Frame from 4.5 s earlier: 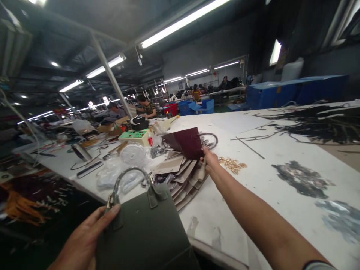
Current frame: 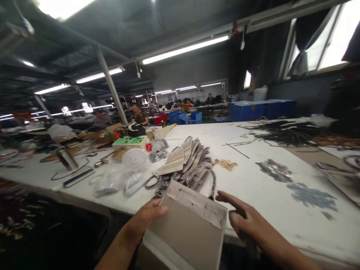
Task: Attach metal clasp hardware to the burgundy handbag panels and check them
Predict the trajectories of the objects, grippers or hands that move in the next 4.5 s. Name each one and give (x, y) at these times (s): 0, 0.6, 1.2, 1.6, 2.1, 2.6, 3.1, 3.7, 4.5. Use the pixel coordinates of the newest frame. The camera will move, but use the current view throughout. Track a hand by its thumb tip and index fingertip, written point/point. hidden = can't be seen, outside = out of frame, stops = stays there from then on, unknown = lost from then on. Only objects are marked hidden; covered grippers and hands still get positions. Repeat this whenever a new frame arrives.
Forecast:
burgundy handbag panel with beige backing: (187, 231) (233, 249) (225, 238) (222, 243) (222, 244) (215, 240) (216, 232) (218, 222) (214, 239)
flat metal hand tool: (250, 245) hidden hidden hidden hidden hidden hidden hidden (297, 213)
left hand: (168, 208)/(178, 204) (239, 215)/(240, 203) (229, 206)/(239, 202) (226, 211)/(242, 206) (228, 209)/(238, 200) (234, 222)/(235, 209) (232, 220)/(233, 207) (231, 218)/(232, 204) (232, 221)/(232, 208)
right hand: (229, 215)/(218, 198) (281, 260)/(265, 252) (265, 227)/(259, 221) (251, 231)/(242, 218) (245, 217)/(237, 209) (242, 215)/(237, 208) (241, 213)/(237, 206) (273, 192)/(270, 188) (262, 194)/(260, 196)

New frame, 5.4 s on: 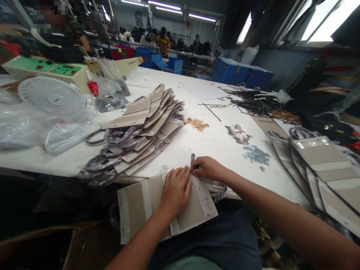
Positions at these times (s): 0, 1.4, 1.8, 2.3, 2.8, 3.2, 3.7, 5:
burgundy handbag panel with beige backing: (166, 206) (180, 182) (177, 185) (165, 195) (168, 203) (167, 201) stops
left hand: (189, 183)/(192, 170) (191, 169)/(192, 168) (190, 170)/(193, 168) (191, 171)/(193, 170) (192, 173)/(194, 172) stops
right hand: (195, 172)/(191, 172) (237, 136)/(237, 134) (239, 135)/(238, 134) (232, 145)/(233, 146) (207, 183)/(202, 178) (205, 187)/(200, 185) (205, 187)/(199, 186) (204, 190)/(198, 182)

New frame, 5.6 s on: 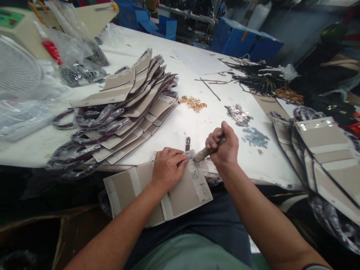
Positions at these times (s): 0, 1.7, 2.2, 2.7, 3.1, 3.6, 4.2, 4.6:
burgundy handbag panel with beige backing: (157, 189) (163, 196) (163, 198) (163, 195) (165, 198) (163, 195) (164, 193) (164, 191)
flat metal hand tool: (207, 151) (192, 156) (189, 155) (193, 152) hidden hidden hidden (222, 163)
left hand: (187, 160)/(189, 159) (185, 159)/(177, 159) (184, 158)/(178, 159) (184, 157)/(179, 159) (185, 155)/(179, 150) (200, 212)/(202, 182) (200, 210)/(201, 180) (201, 209)/(200, 180)
right hand: (224, 121)/(221, 136) (187, 142)/(194, 162) (188, 138)/(195, 157) (194, 136)/(197, 156) (193, 166)/(190, 165) (191, 166)/(190, 164) (191, 165)/(190, 162) (230, 133)/(226, 148)

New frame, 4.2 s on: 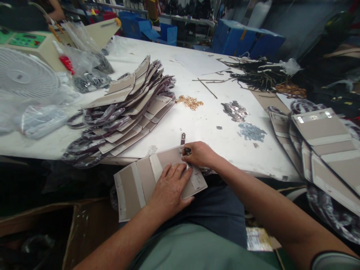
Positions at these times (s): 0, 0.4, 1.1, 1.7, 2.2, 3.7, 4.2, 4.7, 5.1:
burgundy handbag panel with beige backing: (159, 181) (159, 180) (158, 181) (156, 186) (155, 185) hidden hidden (166, 169) (151, 183)
flat metal hand tool: hidden (205, 150) (197, 155) (175, 155) (182, 159) hidden hidden hidden hidden
bunch of silver metal backing plates: (237, 115) (237, 115) (237, 115) (237, 115) (237, 115) (221, 125) (225, 144) (228, 144) (247, 150)
right hand: (184, 157)/(184, 155) (210, 123)/(210, 137) (206, 132)/(206, 144) (158, 152)/(175, 163) (177, 145)/(185, 160) (218, 132)/(222, 124) (209, 121)/(211, 117) (227, 145)/(225, 140) (228, 150)/(225, 141)

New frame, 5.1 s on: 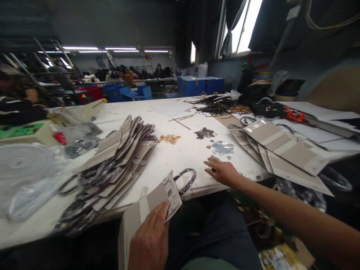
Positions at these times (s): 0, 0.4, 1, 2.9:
burgundy handbag panel with beige backing: (147, 219) (121, 253) (170, 194) hidden
flat metal hand tool: hidden (184, 185) (210, 179) hidden
bunch of silver metal backing plates: (214, 166) (227, 171) hidden hidden
left hand: (164, 223)/(169, 204) (70, 249)/(77, 216) (154, 175)/(149, 161) unknown
right hand: (207, 170)/(203, 163) (165, 198)/(160, 174) (196, 147)/(200, 163) unknown

